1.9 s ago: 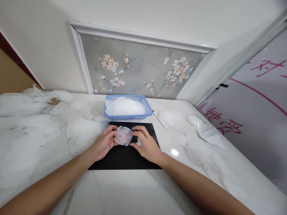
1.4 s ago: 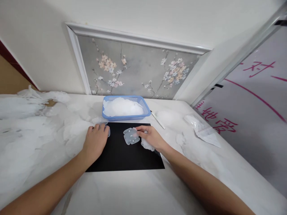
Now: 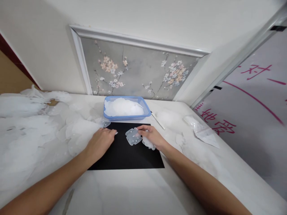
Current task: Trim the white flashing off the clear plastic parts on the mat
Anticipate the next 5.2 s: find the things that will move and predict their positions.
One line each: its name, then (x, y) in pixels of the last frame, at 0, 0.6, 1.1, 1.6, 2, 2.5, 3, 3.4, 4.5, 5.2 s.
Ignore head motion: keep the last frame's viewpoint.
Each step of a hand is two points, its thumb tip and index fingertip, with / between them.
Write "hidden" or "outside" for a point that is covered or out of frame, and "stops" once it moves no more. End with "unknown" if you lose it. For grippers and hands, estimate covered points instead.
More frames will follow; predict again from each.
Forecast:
clear plastic part: hidden (124, 138) (129, 138) (131, 138) (131, 138) (137, 138) hidden hidden hidden hidden
clear plastic part: hidden hidden hidden (106, 126) (117, 136) (119, 133) (123, 136) (130, 138) (133, 137) hidden
bunch of clear plastic parts: (148, 143) (145, 142) (143, 147) (148, 146) (147, 146) (147, 143) (140, 146) (143, 147) (147, 144) (146, 140)
clear plastic part: hidden hidden hidden hidden hidden hidden hidden hidden (120, 140) (119, 133)
left hand: (113, 136)/(119, 135) (116, 125)/(127, 128) (119, 133)/(123, 128) (106, 130)/(108, 133) (115, 129)/(116, 130) (110, 120)/(119, 124) (111, 121)/(124, 126) (119, 131)/(123, 129) (120, 132)/(119, 129) (117, 126)/(117, 124)
right hand: (137, 131)/(135, 130) (137, 132)/(145, 135) (135, 134)/(135, 135) (135, 137)/(133, 133) (135, 137)/(133, 132) (138, 128)/(141, 135) (136, 138)/(127, 132) (135, 135)/(132, 134) (137, 134)/(134, 130) (139, 125)/(139, 129)

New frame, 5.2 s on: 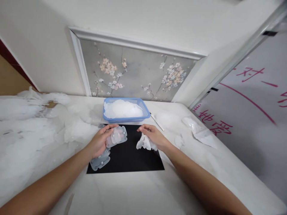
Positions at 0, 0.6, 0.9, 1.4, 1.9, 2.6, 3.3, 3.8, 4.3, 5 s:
clear plastic part: hidden hidden hidden hidden (132, 134) (138, 137) (138, 137) (142, 144) stops
clear plastic part: (119, 135) (118, 140) (118, 141) (118, 145) (120, 141) (123, 137) stops
left hand: (117, 128)/(118, 126) (117, 131)/(118, 130) (117, 132)/(119, 132) (117, 136)/(118, 132) (119, 139)/(122, 130) (120, 133)/(120, 127) stops
right hand: (139, 127)/(139, 131) (116, 96)/(120, 97) (117, 96)/(117, 99) (91, 115)/(87, 116) (134, 130)/(132, 128) (142, 135)/(139, 127) (141, 136)/(139, 127) (145, 135)/(145, 136) (145, 130)/(144, 130) (140, 141)/(137, 138)

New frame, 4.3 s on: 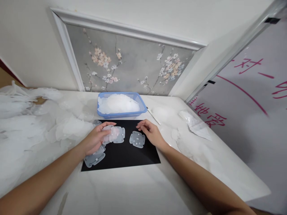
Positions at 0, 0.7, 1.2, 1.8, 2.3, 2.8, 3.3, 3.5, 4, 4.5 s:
clear plastic part: (117, 134) (117, 136) (113, 139) (124, 130) (127, 129) (127, 129) (127, 129) (127, 129) (131, 137) (131, 138)
left hand: (114, 130)/(115, 124) (115, 131)/(116, 125) (114, 133)/(116, 125) (112, 129)/(115, 125) (106, 138)/(112, 125) (110, 137)/(114, 124) (109, 137)/(114, 125) stops
right hand: (140, 126)/(139, 126) (135, 137)/(133, 134) (124, 131)/(122, 132) (131, 130)/(129, 128) (134, 129)/(129, 125) (135, 129)/(131, 125) (136, 128)/(133, 125) (136, 127)/(134, 125) (133, 129)/(136, 133) (132, 128)/(131, 126)

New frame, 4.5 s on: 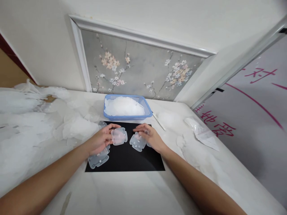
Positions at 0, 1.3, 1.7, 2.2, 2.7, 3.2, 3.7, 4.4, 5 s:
clear plastic part: (138, 142) (141, 149) (141, 149) (141, 149) (141, 149) (141, 149) (141, 149) (141, 149) (149, 145)
clear plastic part: (119, 136) (123, 140) (125, 139) (125, 138) (126, 139) (124, 141) (123, 142) (121, 140) (131, 137)
clear plastic part: hidden (101, 154) (101, 154) (101, 153) (101, 153) (102, 152) (109, 152) (118, 150) (117, 143)
left hand: (113, 139)/(120, 127) (107, 142)/(118, 132) (114, 144)/(120, 139) (117, 146)/(116, 142) (126, 140)/(124, 144) (94, 159)/(104, 150) (108, 151)/(106, 146) (120, 146)/(125, 130) (123, 134)/(125, 137)
right hand: (138, 131)/(137, 129) (130, 139)/(128, 142) (130, 138)/(131, 140) (130, 138)/(131, 139) (128, 141)/(130, 143) (136, 138)/(132, 142) (126, 142)/(128, 138) (129, 141)/(123, 136) (135, 134)/(134, 134)

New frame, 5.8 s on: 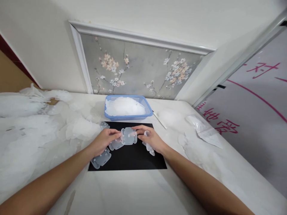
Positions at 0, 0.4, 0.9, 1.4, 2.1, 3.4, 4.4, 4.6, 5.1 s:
clear plastic part: (129, 136) (129, 136) (144, 140) hidden hidden hidden hidden hidden hidden
clear plastic part: (116, 143) (116, 143) (118, 138) (121, 140) (133, 132) (138, 136) hidden hidden hidden
clear plastic part: (101, 159) (101, 159) (101, 159) (101, 159) (115, 141) (118, 140) (132, 136) stops
clear plastic part: (104, 126) (104, 126) (104, 126) (104, 126) (104, 126) (104, 126) (105, 126) (106, 125) (119, 134)
left hand: (123, 133)/(123, 136) (124, 134)/(123, 137) (118, 127)/(121, 123) (114, 121)/(123, 122) (118, 134)/(113, 135) (113, 123)/(120, 127) (105, 129)/(109, 126) (107, 129)/(108, 126) (120, 132)/(118, 136)
right hand: (138, 137)/(132, 129) (139, 136)/(132, 129) (139, 129)/(144, 131) (129, 141)/(124, 140) (139, 131)/(135, 128) (142, 129)/(143, 132) (135, 133)/(134, 132) (137, 133)/(134, 130) (139, 132)/(135, 129)

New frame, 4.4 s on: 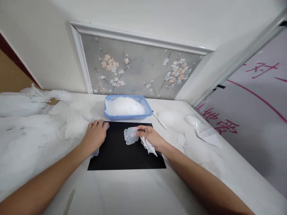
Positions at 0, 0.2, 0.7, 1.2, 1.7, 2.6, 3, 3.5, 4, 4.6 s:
clear plastic part: (105, 125) (106, 124) (119, 133) (119, 134) (119, 134) (128, 133) (130, 132) (130, 133) (131, 128) hidden
bunch of clear plastic parts: (149, 146) (150, 143) (151, 144) (150, 141) (139, 146) (146, 147) (149, 143) (150, 144) (148, 136) hidden
thick stack of translucent plastic parts: hidden hidden hidden hidden hidden (102, 137) (100, 140) (114, 149) (109, 149) (107, 149)
left hand: (104, 129)/(109, 126) (107, 128)/(108, 126) (120, 132)/(117, 136) (116, 122)/(121, 126) (112, 121)/(121, 125) (106, 129)/(113, 128) (104, 135)/(104, 134) (122, 138)/(121, 136) (115, 150)/(117, 141) (114, 149)/(115, 141)
right hand: (134, 133)/(134, 131) (136, 133)/(134, 130) (138, 132)/(134, 129) (139, 126)/(142, 131) (134, 139)/(132, 138) (133, 130)/(133, 131) (136, 132)/(133, 127) (136, 131)/(135, 127) (135, 122)/(137, 122) (123, 96)/(123, 98)

